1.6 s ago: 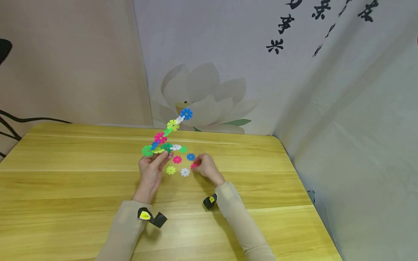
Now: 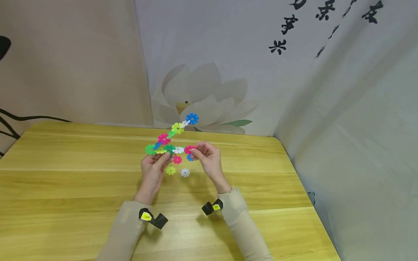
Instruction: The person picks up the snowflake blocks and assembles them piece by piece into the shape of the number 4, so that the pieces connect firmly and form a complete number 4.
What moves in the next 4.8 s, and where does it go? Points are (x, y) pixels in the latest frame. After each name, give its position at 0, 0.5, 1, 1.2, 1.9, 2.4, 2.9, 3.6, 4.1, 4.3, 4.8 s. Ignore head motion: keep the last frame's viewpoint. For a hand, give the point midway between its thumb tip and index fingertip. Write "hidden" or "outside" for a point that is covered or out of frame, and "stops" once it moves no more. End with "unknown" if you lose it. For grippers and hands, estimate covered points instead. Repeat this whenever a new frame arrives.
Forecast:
multicolored snowflake block assembly: (166, 142) (165, 142) (166, 143) (164, 142) (161, 142) (161, 141) (162, 143) (163, 143) (162, 144) (162, 145) (157, 151)
pink snowflake block: (189, 150) (187, 150) (187, 151) (186, 150) (184, 149) (184, 149) (185, 150) (185, 150) (185, 152) (185, 152) (180, 156)
right hand: (188, 149) (185, 149) (186, 151) (190, 146) (186, 157) (190, 158) (195, 151) (193, 151) (191, 152) (192, 153) (188, 155)

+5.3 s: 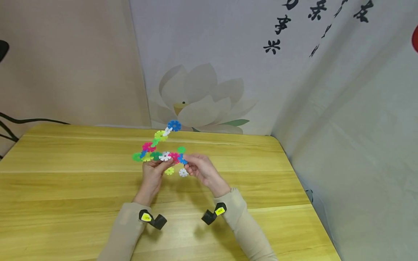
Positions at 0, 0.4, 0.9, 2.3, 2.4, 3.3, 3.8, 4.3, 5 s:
multicolored snowflake block assembly: (152, 150) (155, 151) (153, 151) (144, 148) (144, 148) (144, 147) (147, 149) stops
pink snowflake block: (174, 157) (175, 160) (174, 161) (166, 153) stops
blue snowflake block: (182, 159) (183, 163) (181, 164) (174, 153) (174, 153) (173, 152) (177, 155) stops
white snowflake block: (183, 173) (183, 173) (183, 173) (184, 172) (184, 172) (185, 163) (187, 153) stops
left hand: (167, 158) (169, 161) (167, 162) (160, 154) (160, 153) (159, 153) (163, 157) stops
right hand: (180, 159) (181, 162) (178, 163) (181, 174) (182, 174) (184, 164) (188, 152) (186, 151) (184, 154)

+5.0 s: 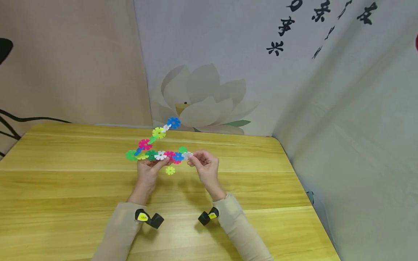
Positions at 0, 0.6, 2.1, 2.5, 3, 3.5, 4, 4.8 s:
multicolored snowflake block assembly: (150, 148) (149, 147) (150, 141) (148, 139) (149, 142) (149, 142) (148, 141) (150, 143)
left hand: (165, 157) (165, 156) (166, 153) (164, 152) (166, 154) (167, 154) (166, 152) (167, 149)

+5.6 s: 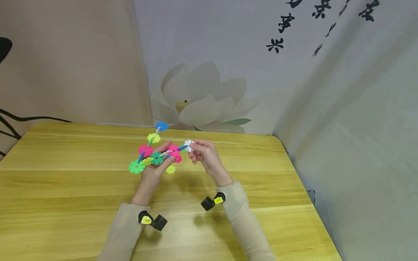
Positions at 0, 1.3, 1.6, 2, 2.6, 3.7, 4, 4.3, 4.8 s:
multicolored snowflake block assembly: (151, 153) (140, 150) (140, 150) (141, 151) (144, 151) (145, 148) (145, 148) (145, 149) (138, 147)
pink snowflake block: (174, 151) (161, 145) (161, 145) (162, 146) (165, 145) (166, 144) (166, 145) (166, 145) (159, 142)
blue snowflake block: (182, 148) (169, 142) (168, 142) (169, 142) (172, 142) (174, 140) (174, 141) (174, 142) (166, 137)
white snowflake block: (189, 146) (175, 140) (175, 140) (176, 140) (178, 140) (180, 137) (180, 139) (181, 139) (172, 134)
pink snowflake block: (178, 159) (178, 156) (180, 157) (181, 155) (172, 151) (172, 150) (172, 151) (171, 150) (166, 148)
left hand: (170, 149) (157, 144) (157, 144) (157, 144) (160, 144) (163, 142) (164, 144) (163, 145) (156, 140)
right hand: (186, 146) (172, 158) (176, 159) (178, 155) (171, 153) stops

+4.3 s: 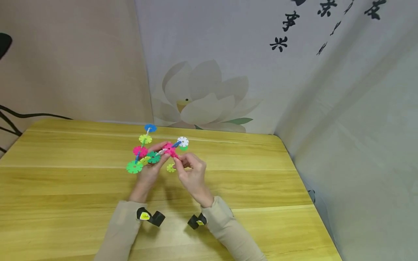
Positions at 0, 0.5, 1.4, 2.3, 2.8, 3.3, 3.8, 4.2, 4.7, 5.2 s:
pink snowflake block: (168, 148) (161, 145) (162, 146) (165, 146) (167, 146) (167, 147) (167, 147) (168, 145) (166, 148) (166, 150)
blue snowflake block: (176, 144) (168, 140) (169, 142) (173, 142) (174, 143) (174, 144) (175, 142) (177, 141) (175, 147) (174, 149)
white snowflake block: (183, 141) (174, 137) (175, 139) (179, 138) (179, 138) (179, 140) (179, 139) (185, 138) (183, 144) (182, 146)
pink snowflake block: (174, 154) (168, 151) (169, 153) (172, 154) (173, 154) (172, 154) (172, 154) (171, 152) (168, 156) (166, 158)
yellow snowflake block: (171, 167) (171, 167) (174, 168) (180, 161) (178, 161) (177, 162) (176, 161) (174, 160) (168, 164) (167, 164)
left hand: (165, 148) (158, 143) (158, 145) (162, 145) (163, 146) (163, 147) (165, 146) (163, 147) (160, 149) (159, 151)
right hand: (171, 158) (173, 156) (170, 169) (179, 162) (177, 161) (176, 162) (174, 162) (172, 164) (171, 166) (181, 149)

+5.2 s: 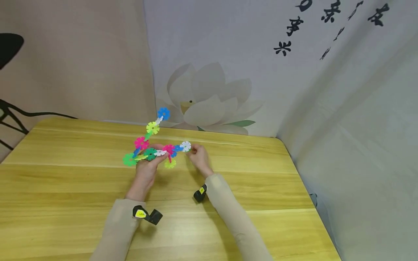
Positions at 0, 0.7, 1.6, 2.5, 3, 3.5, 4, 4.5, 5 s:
multicolored snowflake block assembly: (148, 146) (148, 148) (156, 150) (161, 155) (159, 154) (157, 150) (156, 148) (150, 147) (149, 146)
pink snowflake block: (169, 149) (170, 151) (174, 153) (177, 156) (175, 155) (175, 156) (175, 154) (170, 153) (168, 151)
blue snowflake block: (178, 149) (178, 149) (182, 151) (184, 157) (183, 155) (183, 158) (183, 155) (179, 153) (178, 151)
pink snowflake block: (170, 157) (170, 158) (173, 161) (176, 163) (175, 162) (175, 164) (176, 162) (169, 161) (169, 159)
light green snowflake block: hidden (189, 151) (188, 144) (182, 150) (180, 151) (179, 148) (178, 146) (171, 145) (170, 143)
left hand: (162, 151) (163, 152) (168, 153) (171, 155) (170, 154) (169, 155) (168, 153) (162, 154) (161, 152)
right hand: (184, 150) (185, 151) (187, 143) (180, 147) (174, 144) (173, 150) (176, 144) (178, 143) (171, 151)

